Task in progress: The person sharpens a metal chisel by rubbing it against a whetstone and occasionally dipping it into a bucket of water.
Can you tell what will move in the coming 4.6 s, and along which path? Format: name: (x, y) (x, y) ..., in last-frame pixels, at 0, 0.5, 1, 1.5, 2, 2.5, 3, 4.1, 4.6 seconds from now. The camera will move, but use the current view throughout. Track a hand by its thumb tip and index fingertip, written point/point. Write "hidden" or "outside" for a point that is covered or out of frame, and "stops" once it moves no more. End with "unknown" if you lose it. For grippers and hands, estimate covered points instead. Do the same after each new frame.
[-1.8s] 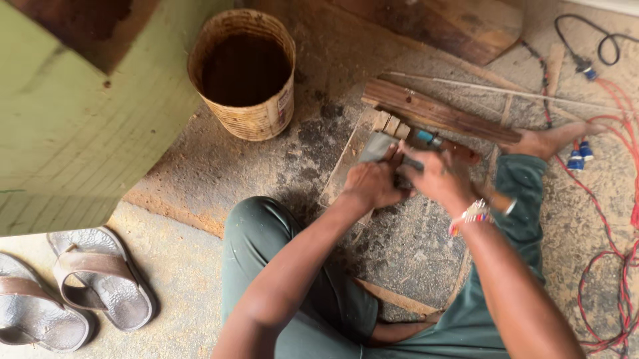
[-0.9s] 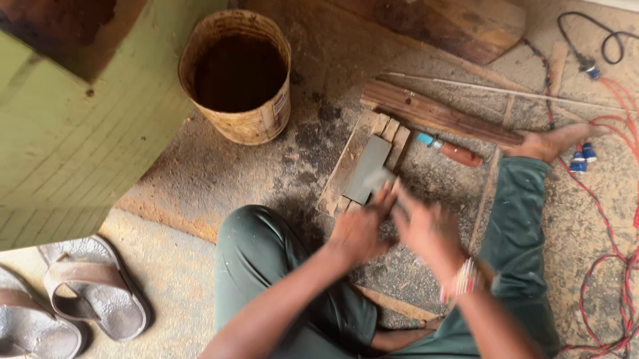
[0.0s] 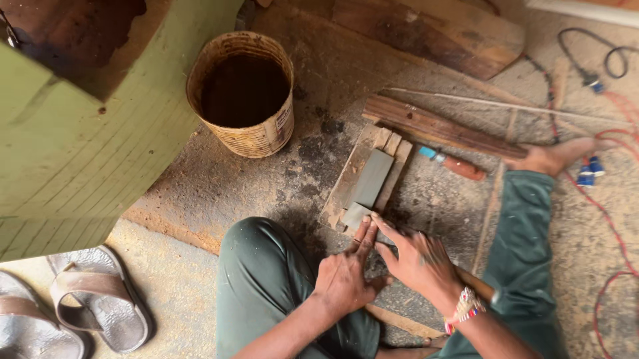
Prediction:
wide metal chisel with wooden handle: (421, 253) (426, 198) (409, 210) (420, 199) (421, 194) (421, 188) (433, 212) (432, 242) (429, 240)
left hand: (386, 275)/(371, 216) (399, 208)/(405, 175) (381, 219)/(370, 170) (395, 198)/(377, 169) (390, 194)/(385, 156) (387, 183)/(390, 148) (395, 238)/(393, 180) (391, 270)/(383, 211) (386, 271)/(375, 210)
right hand: (381, 244)/(378, 209) (419, 180)/(415, 181) (386, 194)/(388, 169) (392, 186)/(394, 152) (389, 174)/(396, 149) (390, 169)/(394, 141) (405, 191)/(412, 179) (393, 233)/(390, 201) (388, 228)/(381, 199)

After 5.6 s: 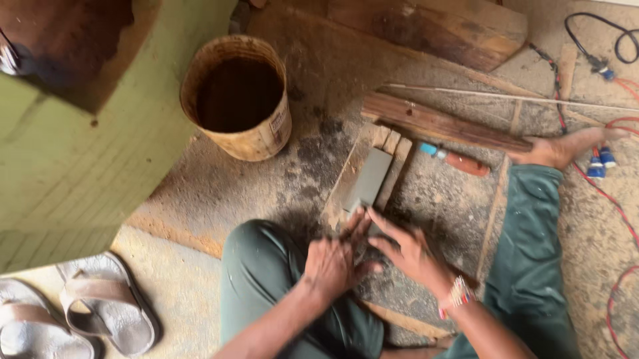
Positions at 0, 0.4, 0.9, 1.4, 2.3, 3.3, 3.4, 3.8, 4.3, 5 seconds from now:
wide metal chisel with wooden handle: (411, 249) (409, 209) (411, 203) (412, 180) (395, 215) (413, 231) (420, 200) (403, 241) (401, 245) (432, 203)
left hand: (378, 268)/(364, 214) (383, 198)/(380, 161) (383, 200)/(381, 161) (372, 123)/(368, 108) (355, 152)/(378, 147) (377, 245)/(372, 191) (386, 203)/(378, 167) (371, 239)/(369, 191) (377, 246)/(371, 194) (400, 237)/(398, 180)
right hand: (373, 238)/(371, 206) (387, 187)/(389, 163) (384, 182)/(389, 156) (390, 150)/(413, 116) (374, 200)/(390, 169) (378, 217)/(375, 194) (388, 181)/(385, 159) (378, 221)/(379, 193) (377, 230)/(377, 199) (407, 180)/(414, 170)

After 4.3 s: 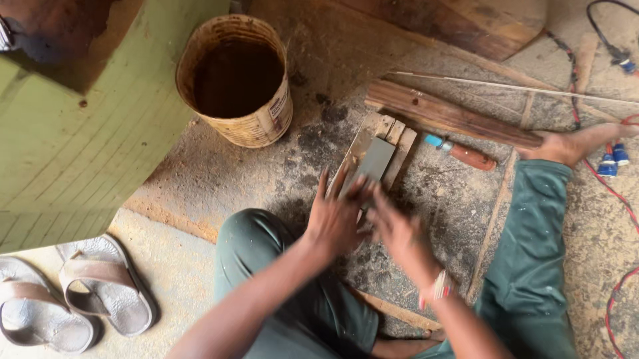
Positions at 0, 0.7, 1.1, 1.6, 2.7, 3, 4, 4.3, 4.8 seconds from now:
wide metal chisel with wooden handle: (401, 237) (435, 195) (443, 210) (449, 203) (433, 233) (454, 169) (410, 209) (412, 206) (417, 185)
left hand: (377, 237)/(373, 184) (401, 229)/(401, 171) (406, 242)/(393, 173) (413, 224)/(404, 160) (387, 255)/(379, 194) (423, 192)/(409, 135) (389, 216)/(383, 166) (387, 215)/(372, 159) (392, 189)/(388, 151)
right hand: (377, 221)/(379, 189) (410, 171)/(418, 161) (405, 202)/(405, 173) (413, 187)/(410, 156) (391, 217)/(384, 181) (410, 160)/(401, 130) (403, 177)/(395, 184) (386, 185)/(392, 154) (388, 164)/(395, 142)

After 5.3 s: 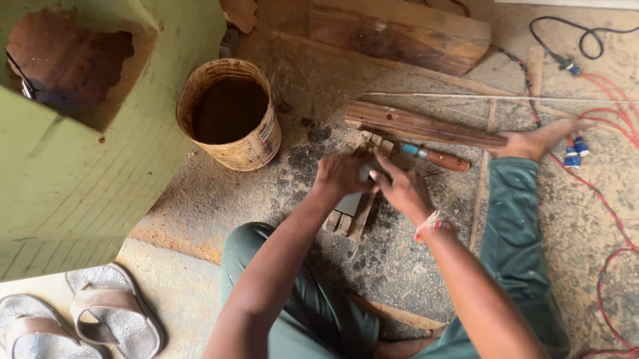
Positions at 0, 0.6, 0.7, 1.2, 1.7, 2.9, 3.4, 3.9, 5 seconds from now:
wide metal chisel with wooden handle: (404, 192) (392, 209) (387, 255) (375, 258) (378, 250) (414, 191) (427, 192) (437, 180) (443, 185)
left hand: (373, 195)/(367, 163) (367, 212)/(366, 167) (358, 262)/(351, 205) (349, 257)/(353, 206) (349, 245)/(356, 190) (372, 192)/(369, 154) (395, 222)/(382, 170) (406, 205)/(391, 163) (415, 208)/(402, 160)
right hand: (376, 175)/(380, 151) (367, 195)/(368, 168) (357, 228)/(357, 195) (353, 230)/(358, 198) (357, 226)/(361, 193) (409, 163)/(402, 165) (385, 187)/(380, 162) (392, 173)/(385, 148) (402, 176)/(394, 147)

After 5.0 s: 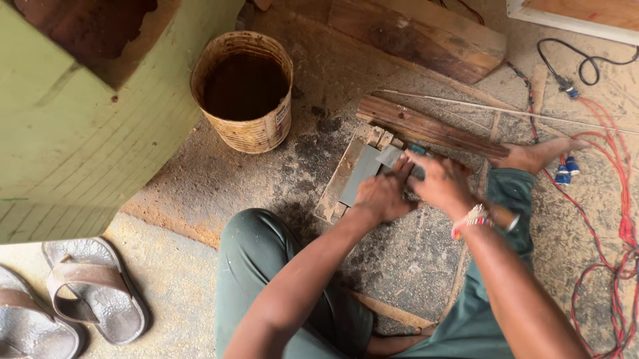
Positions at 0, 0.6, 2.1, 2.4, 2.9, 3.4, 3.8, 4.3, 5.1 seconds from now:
wide metal chisel with wooden handle: (447, 188) (435, 213) (411, 189) (389, 254) (384, 251) (412, 198) (428, 298) (443, 337) (445, 346)
left hand: (417, 208)/(409, 160) (395, 234)/(389, 180) (383, 188)/(360, 170) (358, 254)/(355, 200) (354, 258)/(353, 201) (394, 137)/(382, 107) (412, 227)/(405, 191) (426, 270)/(420, 230) (434, 267)/(442, 250)
right hand: (408, 175)/(404, 145) (394, 203)/(384, 173) (384, 174)/(380, 148) (358, 231)/(362, 200) (360, 217)/(366, 184) (402, 161)/(424, 148) (394, 265)/(423, 232) (407, 303)/(437, 269) (410, 310)/(439, 280)

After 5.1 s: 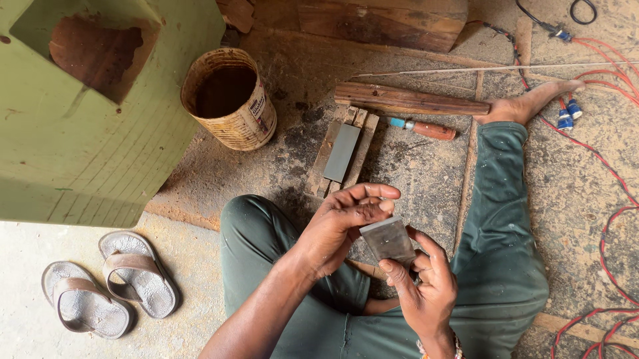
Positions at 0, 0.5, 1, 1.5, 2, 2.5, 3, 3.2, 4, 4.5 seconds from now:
wide metal chisel with wooden handle: (413, 285) (416, 285) (418, 285) (419, 287) (418, 288) (412, 266) (390, 218) (396, 200) (412, 178) (417, 176)
left hand: (384, 210)/(394, 196) (376, 221)/(395, 198) (383, 219)/(401, 199) (384, 222)/(404, 200) (386, 226)/(406, 201) (362, 201)/(378, 190) (349, 210)/(349, 191) (364, 216)/(358, 173) (379, 201)/(369, 157) (384, 187)/(380, 151)
right hand: (388, 263)/(413, 232) (390, 264)/(416, 232) (393, 264)/(420, 232) (396, 264)/(420, 233) (393, 265)/(418, 233) (403, 249)/(412, 237) (380, 213)/(382, 177) (384, 204)/(375, 170) (377, 178)/(371, 153) (382, 170)/(378, 147)

